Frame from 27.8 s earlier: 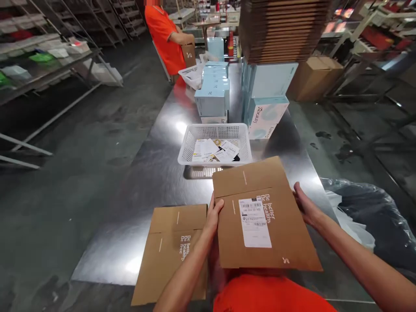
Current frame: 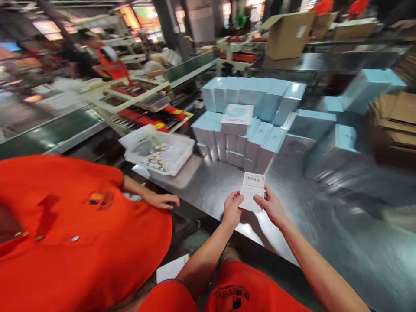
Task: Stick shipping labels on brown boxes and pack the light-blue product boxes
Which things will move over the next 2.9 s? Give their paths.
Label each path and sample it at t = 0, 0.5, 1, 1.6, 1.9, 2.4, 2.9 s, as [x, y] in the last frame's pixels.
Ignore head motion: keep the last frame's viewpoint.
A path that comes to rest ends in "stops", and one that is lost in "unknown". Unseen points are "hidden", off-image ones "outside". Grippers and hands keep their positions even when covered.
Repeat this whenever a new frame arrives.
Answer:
bundle of white shipping labels: [252, 192] outside hidden hidden outside outside outside

